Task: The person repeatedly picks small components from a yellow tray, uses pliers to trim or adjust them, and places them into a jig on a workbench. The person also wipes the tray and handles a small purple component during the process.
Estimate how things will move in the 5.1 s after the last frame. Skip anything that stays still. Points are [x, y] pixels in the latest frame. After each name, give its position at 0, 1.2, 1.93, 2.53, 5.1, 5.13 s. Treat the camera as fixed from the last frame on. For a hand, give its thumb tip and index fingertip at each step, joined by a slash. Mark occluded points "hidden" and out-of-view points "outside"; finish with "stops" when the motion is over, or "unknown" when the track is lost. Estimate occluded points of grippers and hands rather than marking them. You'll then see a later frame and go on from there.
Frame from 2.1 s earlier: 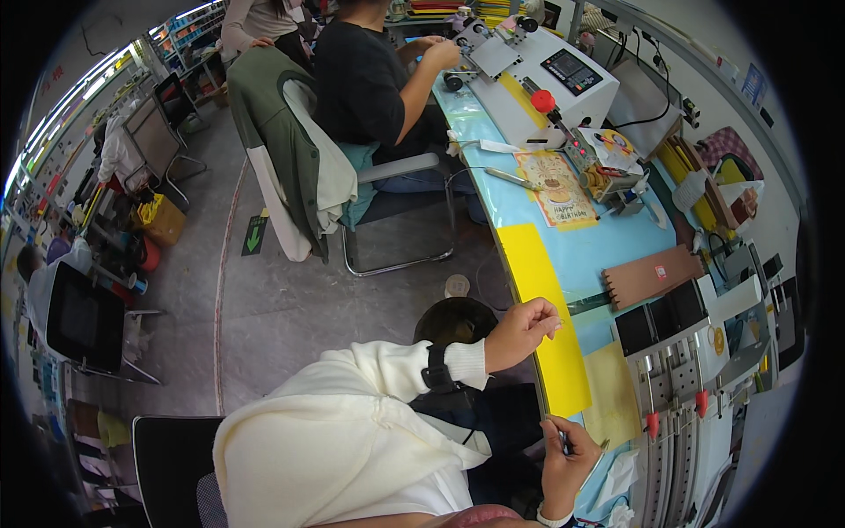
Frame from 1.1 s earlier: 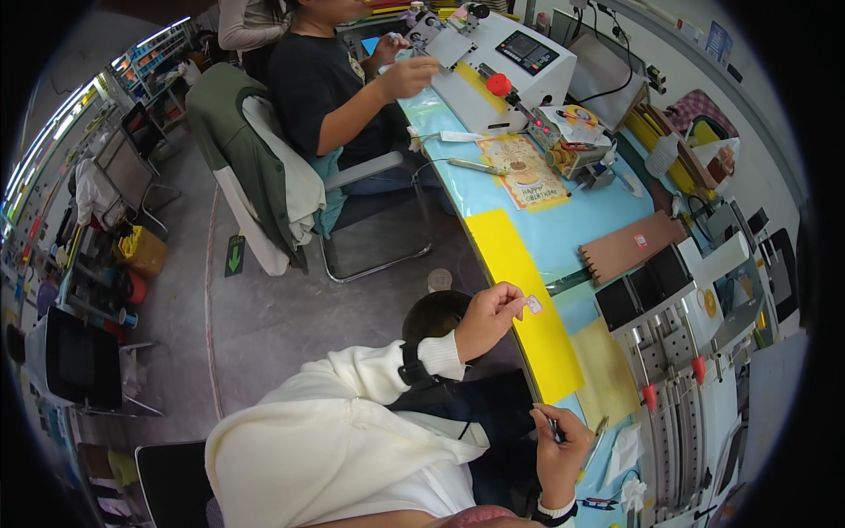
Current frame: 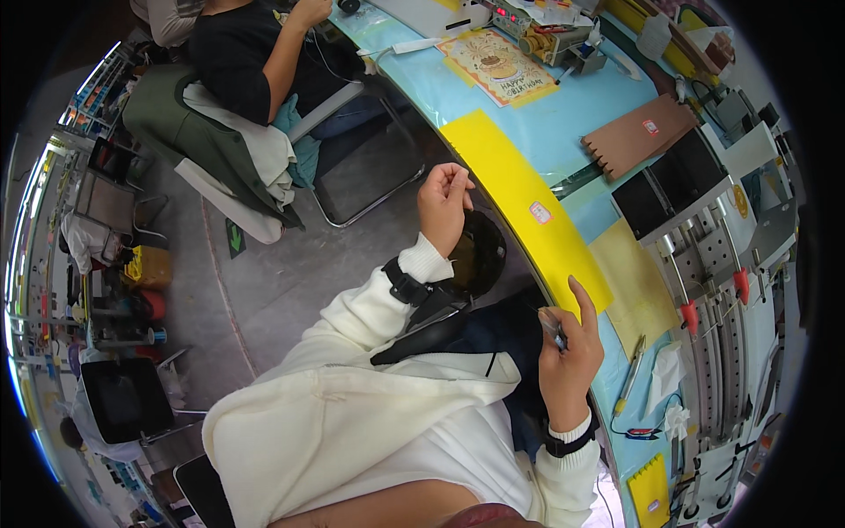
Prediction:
metal tweezers: [557, 335] [541, 320] [546, 314] [562, 352] outside outside
left hand: [463, 171]/[465, 175] [457, 166]/[456, 167] [453, 174]/[464, 156] [549, 186]/[553, 160] [626, 481]/[640, 483] [633, 481]/[645, 483]
right hand: [553, 330]/[550, 316] [541, 322]/[535, 303] [538, 311]/[539, 300] [550, 338]/[552, 330] [640, 522]/outside [647, 519]/[653, 525]

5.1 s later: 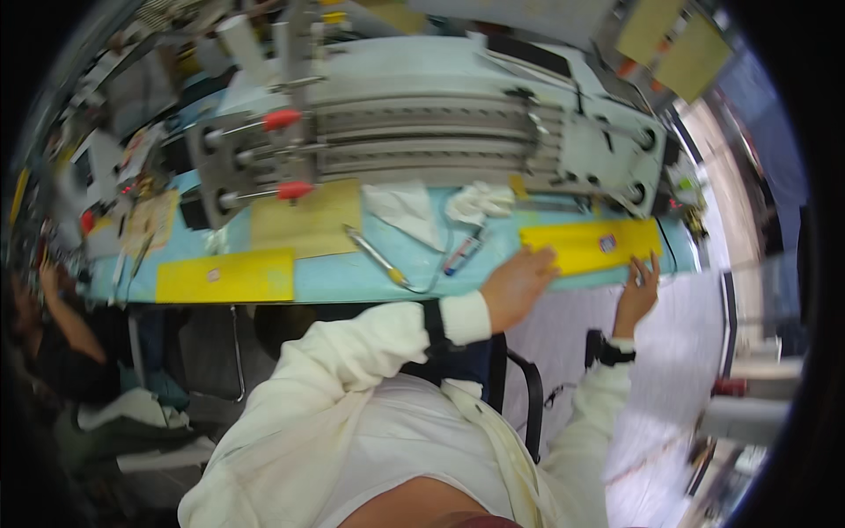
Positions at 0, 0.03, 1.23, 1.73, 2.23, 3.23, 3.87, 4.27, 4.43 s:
metal tweezers: [639, 275] [641, 274] [614, 260] [605, 252] [584, 237] [572, 241] hidden hidden hidden
left hand: [540, 278]/[554, 261] [545, 268]/[557, 254] [576, 281]/[565, 273] [549, 263]/[540, 258] [511, 254]/[503, 251] [510, 265]/[495, 259] [504, 259]/[493, 253] [507, 260]/[496, 256] [508, 265]/[497, 261]
right hand: [637, 257]/[651, 248] [637, 247]/[651, 239] [574, 229]/[591, 199] [540, 207]/[561, 171] [509, 195]/[535, 151] [505, 214]/[526, 174] stops

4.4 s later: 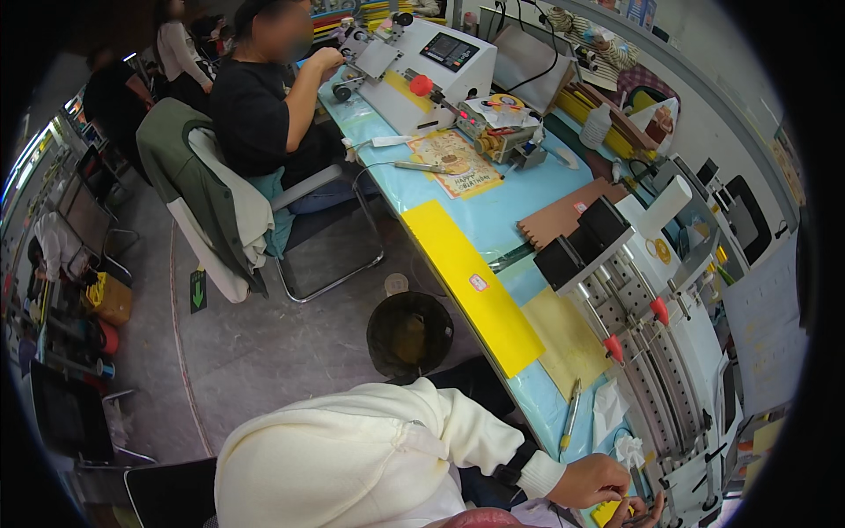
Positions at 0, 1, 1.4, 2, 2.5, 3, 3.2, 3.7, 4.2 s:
metal tweezers: hidden hidden hidden outside [669, 519] [680, 502] [677, 496] [635, 381] [624, 486]
left hand: [613, 500]/[611, 492] [609, 484]/[606, 477] [613, 479]/[610, 471] [608, 490]/[605, 490] [613, 437]/[612, 438] [619, 399]/[617, 398] [606, 393]/[607, 392] [592, 383]/[595, 380] [608, 458]/[609, 455]
right hand: [638, 473]/[664, 464] [637, 460]/[665, 453] [635, 457]/[660, 454] [616, 502]/[645, 490] [665, 503]/[697, 486] [676, 500]/[703, 471] [670, 487]/[698, 463] [630, 381]/[638, 369] [620, 469]/[649, 444]

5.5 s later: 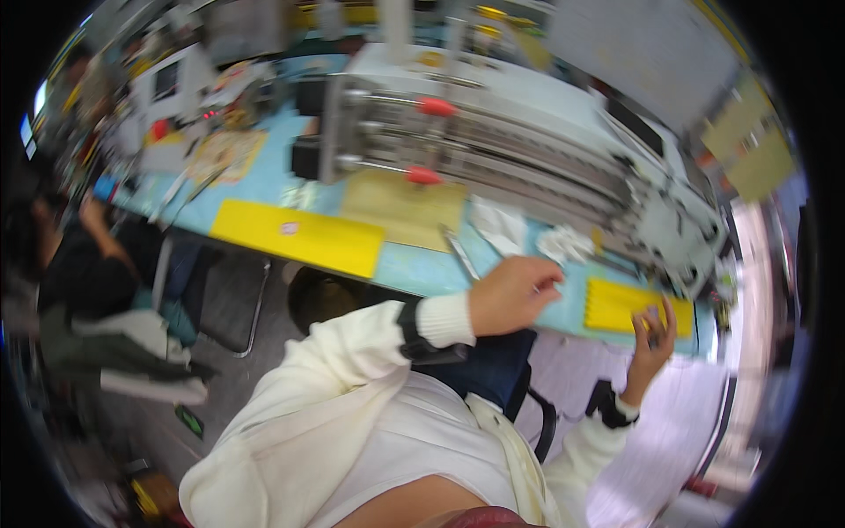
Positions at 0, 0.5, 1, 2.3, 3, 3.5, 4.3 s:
metal tweezers: [654, 334] [667, 294] [671, 366] hidden hidden [600, 305] [633, 287]
left hand: [556, 298]/[557, 283] [591, 273]/[599, 242] [577, 336]/[594, 325] [617, 313]/[614, 303] [581, 250]/[577, 244] [564, 264]/[563, 265] [544, 246]/[541, 257]
right hand: [641, 316]/[663, 296] [659, 277]/[685, 266] [668, 352]/[681, 349] [570, 226]/[588, 200] [586, 220]/[606, 194] [582, 271]/[618, 245] [616, 267]/[646, 215]

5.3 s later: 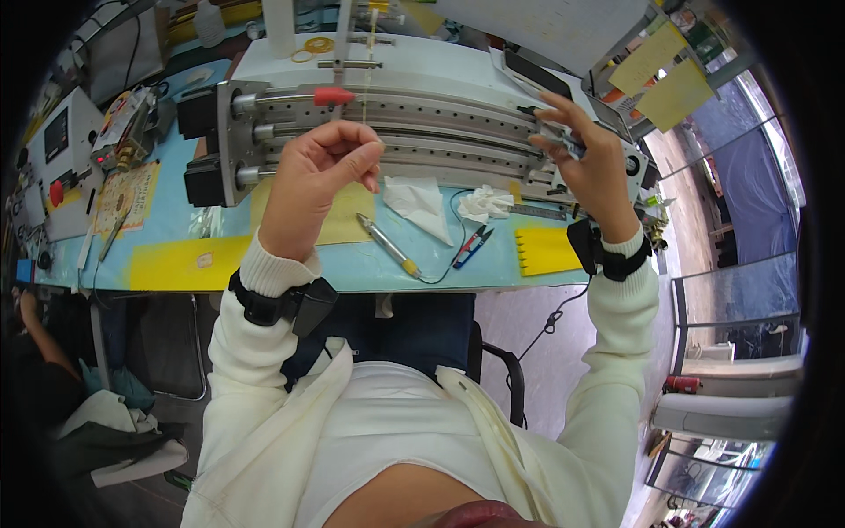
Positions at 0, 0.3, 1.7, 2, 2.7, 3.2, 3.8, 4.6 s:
metal tweezers: [568, 145] [423, 95] [613, 187] [619, 190] [575, 174] [513, 157] [440, 83] [484, 139]
left hand: [375, 148]/[378, 146] [352, 144]/[353, 138] [480, 159]/[476, 122] [393, 154]/[385, 131] [379, 128]/[370, 119] [422, 173]/[403, 196] [384, 142]/[373, 142] [313, 94]/[300, 100]
right hand: [541, 148]/[540, 101] [389, 114]/[395, 97] [599, 172]/[627, 156] [606, 175]/[626, 156] [592, 155]/[603, 137] [480, 145]/[476, 134] [405, 81]/[411, 86] [443, 124]/[446, 112]

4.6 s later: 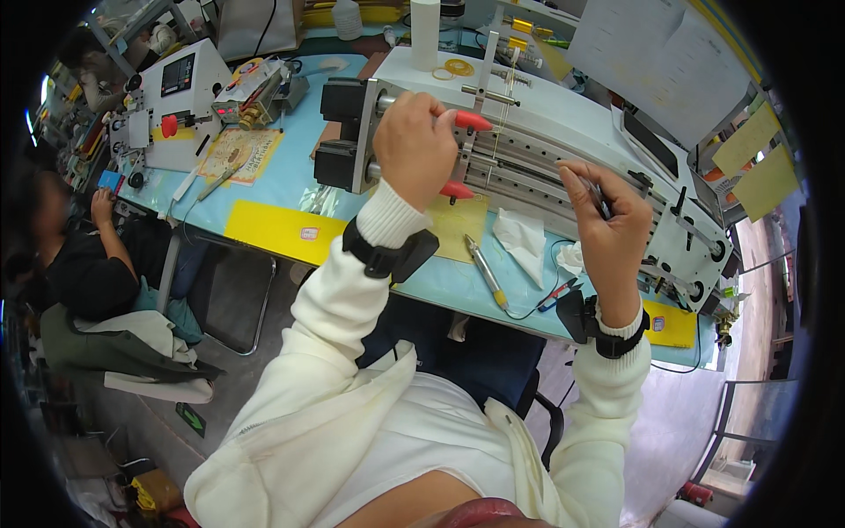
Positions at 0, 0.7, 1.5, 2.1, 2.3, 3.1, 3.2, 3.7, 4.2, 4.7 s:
metal tweezers: [597, 197] [513, 234] [515, 241] [527, 242] [527, 247] [523, 279] [520, 281] [510, 283] [514, 268] [492, 252]
left hand: [453, 114]/[439, 116] [486, 253]/[488, 217] [506, 282]/[483, 295] [504, 275]/[484, 286] [504, 275]/[486, 284] [496, 285]/[492, 292] [495, 286]/[491, 292] [497, 286]/[490, 293] [487, 284]/[481, 302] [489, 290]/[475, 308]
right hand: [566, 173]/[569, 163] [497, 235]/[504, 216] [489, 235]/[503, 245] [500, 238]/[510, 246] [500, 240]/[509, 248] [498, 281]/[503, 268] [496, 283]/[500, 268] [494, 287]/[492, 275] [511, 275]/[510, 267] [479, 252]/[483, 251]

